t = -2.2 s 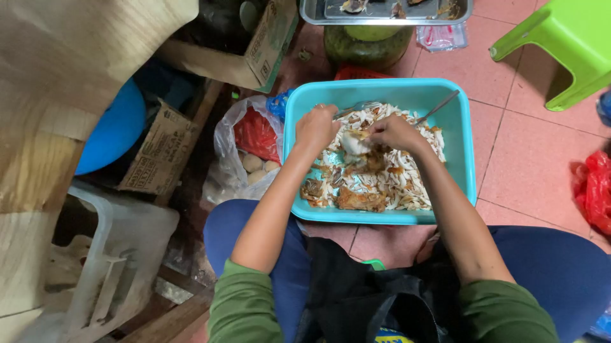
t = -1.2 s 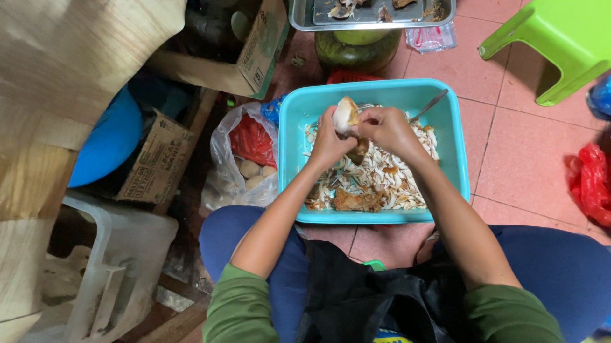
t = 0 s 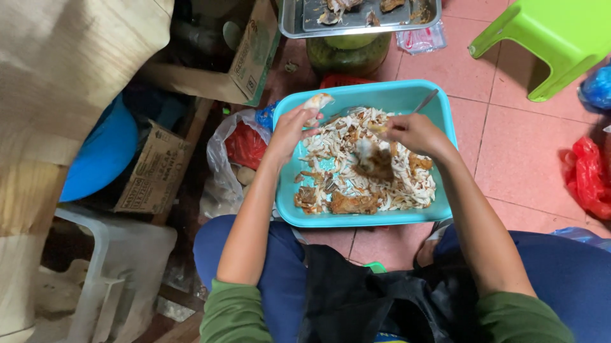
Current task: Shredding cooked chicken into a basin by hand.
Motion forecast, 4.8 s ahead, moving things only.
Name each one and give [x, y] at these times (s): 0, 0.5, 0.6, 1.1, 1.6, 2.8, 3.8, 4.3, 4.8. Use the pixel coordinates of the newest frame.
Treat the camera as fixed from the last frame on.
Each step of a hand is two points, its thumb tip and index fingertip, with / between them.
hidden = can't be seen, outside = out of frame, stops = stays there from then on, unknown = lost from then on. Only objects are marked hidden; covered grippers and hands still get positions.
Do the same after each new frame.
thick white chicken breast chunk: [318, 102] [325, 108] [328, 113] [331, 120] [339, 117] [330, 123] [339, 129] [339, 129] [330, 124]
left hand: [316, 109]/[316, 102] [335, 117]/[329, 101] [340, 124]/[332, 107] [344, 133]/[332, 115] [357, 127]/[344, 108] [318, 107]/[325, 113] [339, 134]/[334, 121] [349, 136]/[338, 120] [325, 131]/[332, 116]
right hand: [388, 137]/[387, 136] [369, 138]/[361, 125] [365, 142]/[360, 136] [354, 143]/[351, 129] [357, 127]/[352, 119] [349, 131]/[350, 122] [351, 137]/[347, 130] [350, 141]/[346, 137] [412, 108]/[410, 105]

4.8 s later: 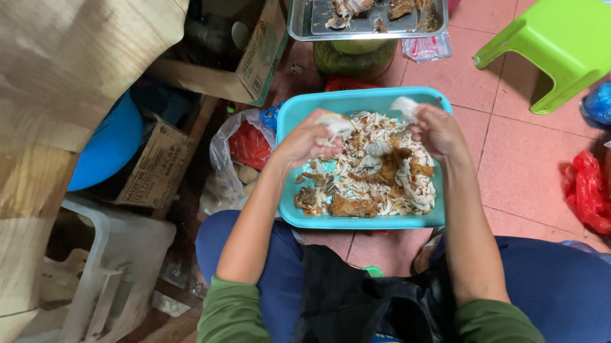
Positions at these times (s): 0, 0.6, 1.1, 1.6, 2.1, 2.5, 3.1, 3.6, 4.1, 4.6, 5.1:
thick white chicken breast chunk: [336, 125] [336, 117] [330, 113] [339, 122] [340, 124] [343, 124] [345, 132] [290, 109] [337, 126] [344, 134] [337, 121]
left hand: [331, 132]/[338, 117] [348, 127]/[329, 107] [343, 122]/[326, 102] [351, 133]/[334, 110] [352, 136]/[340, 117] [342, 118]/[342, 115] [351, 124]/[347, 120] [282, 86]/[285, 95] [337, 112]/[334, 116] [350, 148]/[349, 129] [337, 114]/[338, 112]
right hand: [418, 111]/[415, 108] [354, 138]/[358, 120] [363, 147]/[365, 142] [357, 145]/[354, 138] [389, 140]/[386, 127] [357, 132]/[361, 118] [348, 140]/[351, 135] [354, 149]/[360, 147] [345, 143]/[350, 133] [369, 131]/[371, 124] [348, 138]/[344, 132]

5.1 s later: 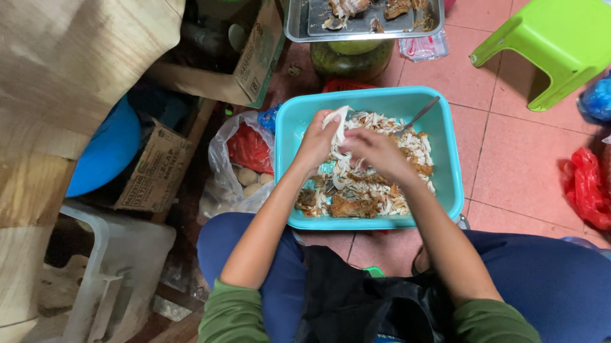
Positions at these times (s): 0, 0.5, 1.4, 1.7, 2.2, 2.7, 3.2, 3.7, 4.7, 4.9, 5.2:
thick white chicken breast chunk: [337, 124] [336, 124] [354, 135] [341, 132] [351, 129] [348, 136] [372, 133] [364, 132] hidden hidden hidden
left hand: [337, 116]/[338, 114] [339, 119]/[343, 119] [349, 138]/[354, 129] [337, 126]/[336, 120] [348, 132]/[345, 123] [348, 131]/[345, 125] [370, 128]/[368, 118] [352, 119]/[350, 111] [354, 138]/[357, 127] [340, 129]/[335, 122] [341, 126]/[339, 111]
right hand: [348, 141]/[344, 135] [398, 116]/[396, 112] [351, 147]/[352, 142] [346, 146]/[353, 147] [352, 139]/[356, 128] [389, 127]/[392, 121] [374, 135]/[376, 124] [371, 140]/[377, 134] [385, 125]/[380, 119] [408, 126]/[415, 125] [384, 158]/[384, 146]

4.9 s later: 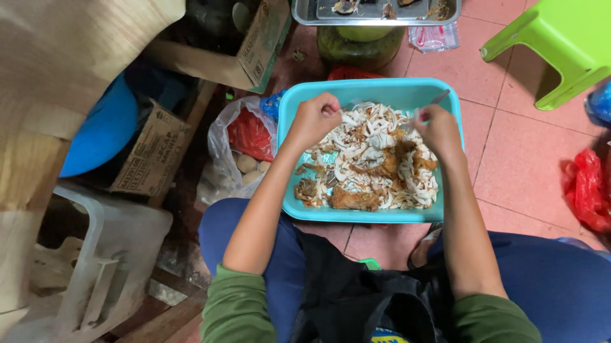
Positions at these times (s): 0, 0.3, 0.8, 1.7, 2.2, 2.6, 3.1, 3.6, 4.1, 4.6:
large browned bone-in chicken piece: [383, 160] [383, 160] [377, 160] [362, 168] [371, 175] [371, 175] [371, 175] [371, 175] [371, 175] [362, 177]
small white chicken strip: hidden hidden hidden [356, 145] [348, 114] [367, 118] [353, 110] [361, 128] hidden hidden
left hand: [343, 120]/[338, 112] [344, 116]/[342, 102] [355, 133]/[354, 118] [351, 147]/[347, 138] [343, 117]/[344, 104] [360, 133]/[360, 113] [358, 119]/[349, 108] [364, 120]/[363, 113] [343, 102]/[339, 93] [356, 148]/[365, 132]
right hand: [411, 119]/[419, 118] [385, 152]/[386, 139] [383, 139]/[384, 139] [369, 139]/[373, 141] [377, 130]/[375, 123] [367, 126]/[371, 124] [376, 122]/[383, 101] [369, 128]/[373, 119] [382, 159]/[381, 146] [376, 156]/[377, 149]

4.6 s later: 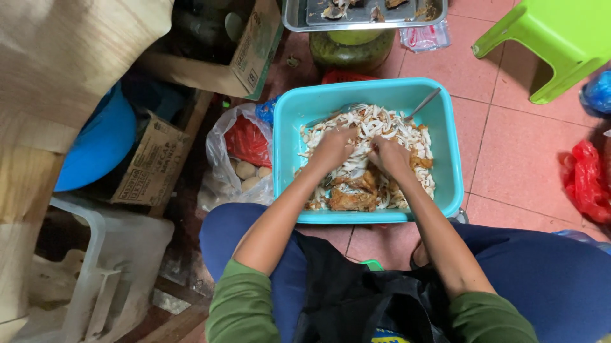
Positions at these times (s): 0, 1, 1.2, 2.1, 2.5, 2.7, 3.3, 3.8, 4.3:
large browned bone-in chicken piece: [359, 175] [347, 172] [343, 174] [387, 175] stops
white chicken chunk with orange edge: hidden hidden hidden [343, 132] [348, 140] [343, 132] [350, 128] [348, 126] [341, 114]
left hand: [353, 147]/[361, 132] [343, 155]/[345, 151] [339, 149]/[339, 147] [341, 112]/[348, 106] [347, 140]/[357, 125] [342, 131]/[345, 117] [350, 143]/[349, 115] [333, 124]/[345, 110] [357, 132]/[351, 109]
right hand: [373, 155]/[374, 148] [349, 159]/[352, 153] [346, 161]/[352, 155] [349, 137]/[357, 127] [404, 106]/[402, 102] [379, 128]/[384, 108] [359, 140]/[356, 135] [375, 140]/[367, 140] [377, 139]/[373, 132]

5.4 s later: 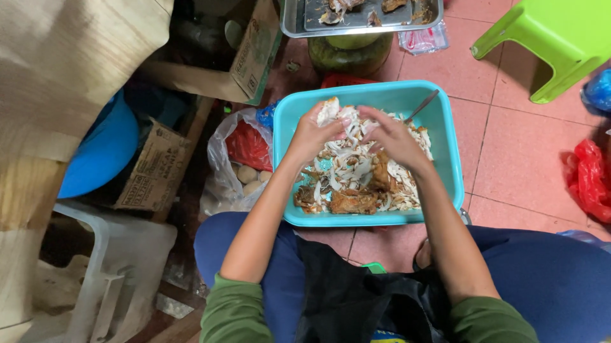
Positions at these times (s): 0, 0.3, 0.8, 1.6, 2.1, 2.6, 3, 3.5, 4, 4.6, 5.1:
white chicken chunk with orange edge: [328, 111] [318, 106] [345, 126] [305, 105] [303, 110] [338, 117] [352, 133] [330, 128] [342, 129] [339, 128] [356, 128]
left hand: [346, 123]/[338, 106] [329, 110]/[320, 100] [358, 144]/[356, 122] [326, 111]/[319, 106] [313, 119]/[310, 107] [337, 113]/[340, 107] [357, 146]/[357, 132] [334, 134]/[334, 119] [343, 128]/[345, 112] [344, 137]/[342, 124] [355, 134]/[354, 120]
right hand: [372, 128]/[360, 107] [343, 148]/[342, 149] [358, 129]/[354, 123] [405, 109]/[405, 106] [409, 112]/[409, 115] [357, 135]/[356, 119] [358, 133]/[361, 132] [380, 127]/[390, 117] [385, 110]/[382, 117] [364, 130]/[362, 126] [358, 140]/[361, 132]

